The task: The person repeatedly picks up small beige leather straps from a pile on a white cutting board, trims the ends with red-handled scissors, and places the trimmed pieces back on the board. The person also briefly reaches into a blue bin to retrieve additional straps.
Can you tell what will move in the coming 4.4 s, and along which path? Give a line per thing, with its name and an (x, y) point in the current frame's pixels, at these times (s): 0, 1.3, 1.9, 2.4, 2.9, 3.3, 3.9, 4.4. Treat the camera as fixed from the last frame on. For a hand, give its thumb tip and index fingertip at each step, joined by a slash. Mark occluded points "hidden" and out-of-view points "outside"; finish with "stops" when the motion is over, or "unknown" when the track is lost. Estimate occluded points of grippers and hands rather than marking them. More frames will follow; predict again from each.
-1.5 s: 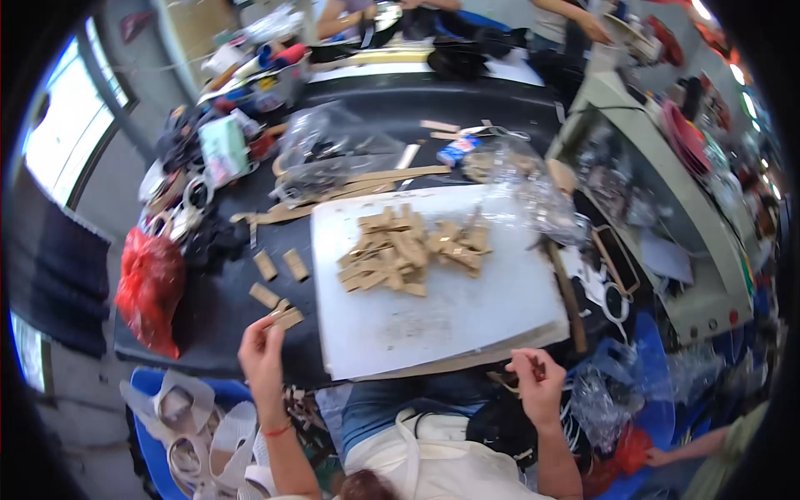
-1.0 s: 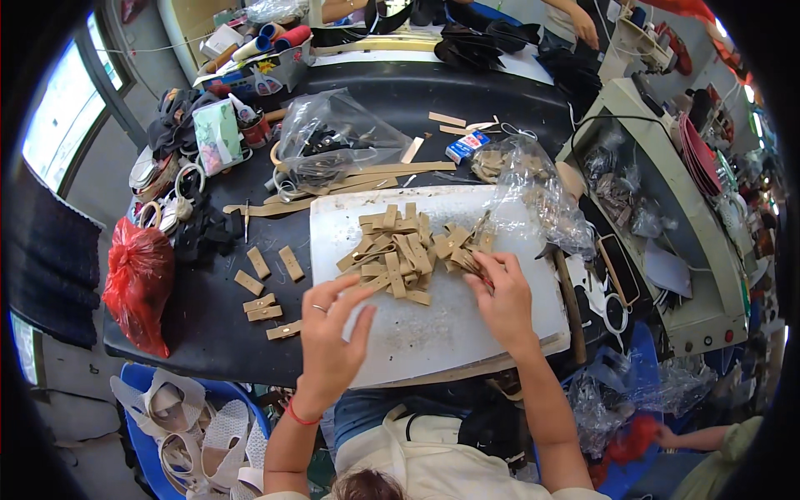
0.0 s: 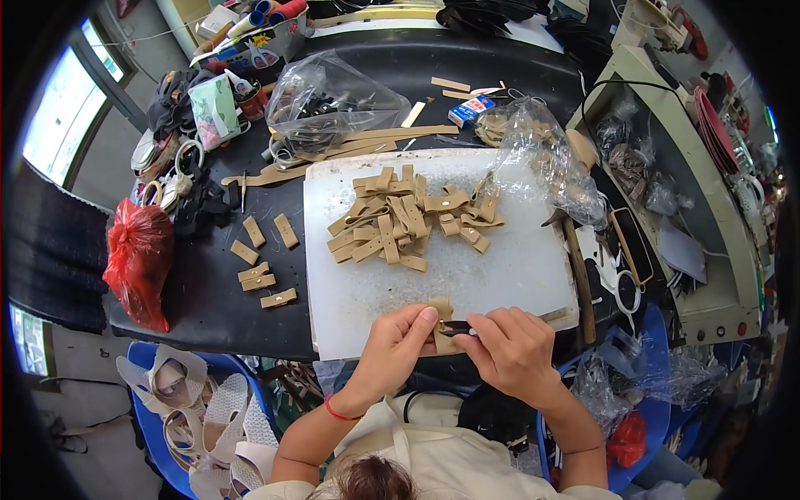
red-handled thread snips: (459, 327) (461, 330) (680, 391) (727, 398) (719, 407) (727, 418) (715, 443) hidden
beige leather strap: (441, 325) (434, 308) (425, 305) (431, 309) (426, 303) (430, 297) (444, 308) (473, 333)
left hand: (431, 310)/(449, 317) (426, 324)/(435, 306) (425, 318)/(431, 302) (431, 319)/(436, 302) (423, 315)/(429, 293) (426, 309)/(432, 285) (441, 317)/(447, 294) (475, 344)/(485, 322)
right hand: (461, 338)/(477, 324) (453, 336)/(465, 309) (752, 358)/(745, 357) (727, 388)/(718, 388) (720, 396)/(710, 398) (727, 402)/(718, 417) (720, 428)/(719, 452) (705, 444)/(700, 447)

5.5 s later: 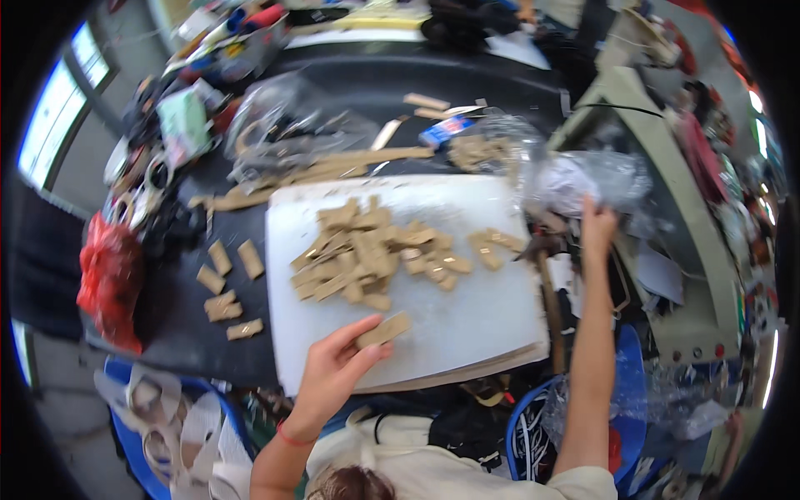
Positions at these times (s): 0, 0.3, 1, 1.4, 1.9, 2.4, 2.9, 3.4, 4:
red-handled thread snips: hidden (463, 374) (410, 374) (429, 352) (447, 335) (457, 361) (455, 348) (432, 353) hidden
beige leather strap: (384, 331) (382, 337) (369, 360) (347, 334) (337, 333) stops
beige leather strap: hidden hidden hidden hidden (320, 290) (395, 346) (397, 351) (387, 364) (417, 381)
small gold metal clasp: hidden hidden hidden (401, 348) (415, 324) (400, 357) (400, 352) (377, 367) hidden
left hand: (379, 349)/(379, 319) (374, 355)/(374, 324) (353, 373)/(366, 350) (334, 351)/(339, 328) (312, 306)/(314, 294) (378, 361)/(388, 337) (391, 370)/(395, 344) (381, 380)/(380, 362) (407, 386)/(405, 376)
right hand: (585, 196)/(591, 206) (432, 344)/(426, 328) (373, 368)/(370, 337) (387, 359)/(397, 345) (414, 340)/(417, 318) (411, 360)/(409, 346) (411, 353)/(415, 331) (391, 373)/(387, 359) (426, 398)/(434, 363)

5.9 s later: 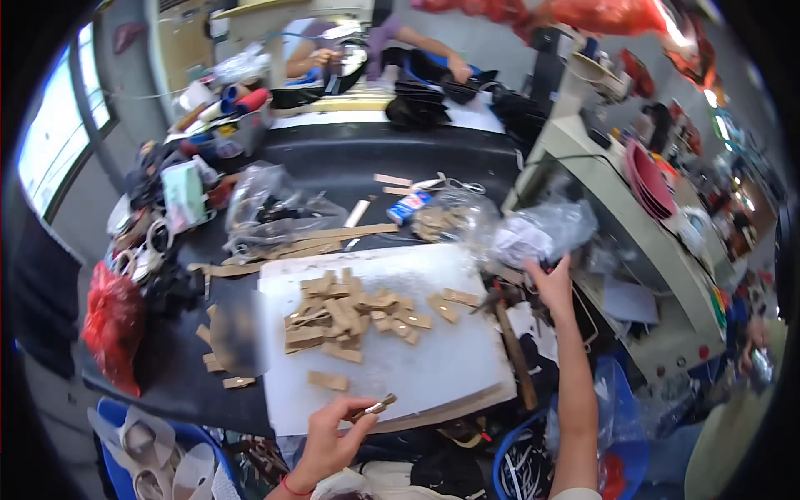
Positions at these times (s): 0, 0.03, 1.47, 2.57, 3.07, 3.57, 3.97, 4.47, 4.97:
red-handled thread snips: (548, 265) (545, 254) (415, 435) hidden (639, 477) (667, 485) (620, 481) (432, 413) (416, 426)
beige leather strap: (372, 409) (372, 408) (363, 415) (313, 360) (334, 370) (354, 380) (371, 387) (384, 423) (352, 419)
clear plastic bag with white contents: (541, 232) (544, 231) (523, 212) stops
small clear bag of metal parts: hidden hidden hidden (598, 434) (657, 463) (679, 482) hidden hidden hidden
left hand: (370, 418)/(368, 405) (371, 419)/(369, 405) (369, 421)/(367, 403) (352, 386)/(348, 363) unknown
right hand: (531, 264)/(555, 246) (530, 248)/(555, 233) (398, 429)/(399, 417) (605, 436)/(608, 436) (655, 468)/(653, 466) (681, 479)/(679, 475) (673, 406)/(667, 399) (397, 415)/(394, 411) (375, 416)/(367, 403)

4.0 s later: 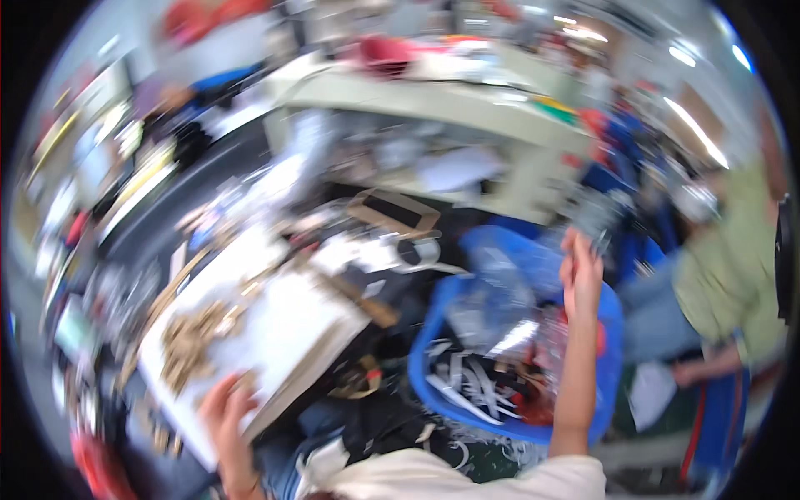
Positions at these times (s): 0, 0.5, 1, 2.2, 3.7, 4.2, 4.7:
red-handled thread snips: (584, 344) (288, 377) (266, 393) (275, 348) (257, 408) (263, 390) (262, 374)
beige leather strap: (246, 381) (267, 402) (241, 409) (176, 434) stops
beige leather strap: hidden (241, 323) (241, 323) (248, 367) (253, 418) (252, 423) (242, 397)
left hand: (238, 390)/(239, 378) (259, 414)/(253, 396) (230, 418)/(239, 405) (225, 405)/(209, 387) (238, 411)/(250, 411) (234, 414)/(236, 403) (236, 413)/(234, 391)
right hand: (582, 241)/(572, 238) (267, 393)/(267, 392) (247, 402)/(232, 393) (257, 356)/(257, 355) (266, 411)/(255, 396) (257, 413)/(245, 397) (244, 387)/(240, 371)

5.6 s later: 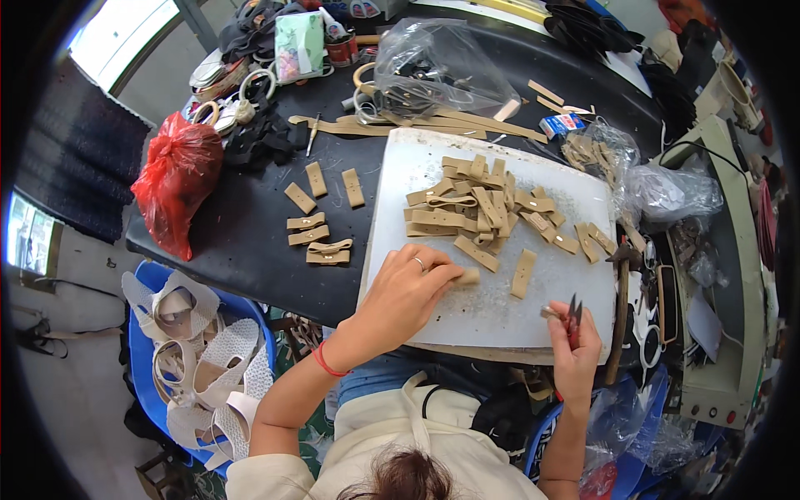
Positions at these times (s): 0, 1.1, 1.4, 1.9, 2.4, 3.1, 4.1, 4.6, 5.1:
red-handled thread snips: (572, 322) (537, 316) (529, 314) (532, 321) (551, 335) (565, 321) (547, 322) (553, 321) (541, 306)
beige leather strap: (460, 276) (489, 324) (488, 330) (480, 327) (536, 318) (547, 278) stops
beige leather strap: (476, 254) (476, 254) (476, 254) (476, 254) (476, 254) (477, 265) (427, 258) stops
small gold metal clasp: (549, 312) (491, 329) (492, 333) (485, 329) (508, 324) (535, 319) (506, 336) (505, 331) hidden
left hand: (440, 282)/(454, 269) (479, 337)/(483, 316) (482, 339)/(488, 323) (473, 336)/(484, 317) (514, 333)/(524, 312) (456, 267)/(473, 253) (483, 336)/(500, 319) (493, 346)/(499, 321) (490, 336)/(496, 311)
right hand: (550, 320)/(553, 310) (502, 329)/(509, 307) (499, 334)/(500, 316) (497, 336)/(511, 310) (527, 331)/(546, 309) (535, 327)/(541, 318) (512, 335)/(519, 323) (509, 339)/(516, 320) (513, 318)/(511, 304)

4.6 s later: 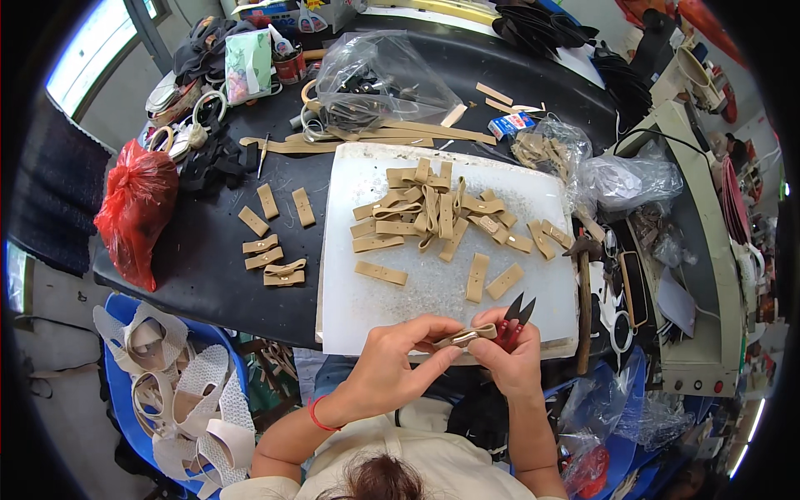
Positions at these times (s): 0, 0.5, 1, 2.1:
red-handled thread snips: (512, 322) (499, 309) (496, 316) (464, 319)
beige leather strap: (466, 335) (451, 333) (445, 334) (426, 330)
left hand: (454, 353)/(458, 328) (450, 344)/(454, 318) (438, 337)/(446, 320) (425, 335)/(429, 317)
right hand: (470, 344)/(476, 325) (472, 324)/(469, 310) (461, 335)/(463, 318) (438, 330)/(439, 322)

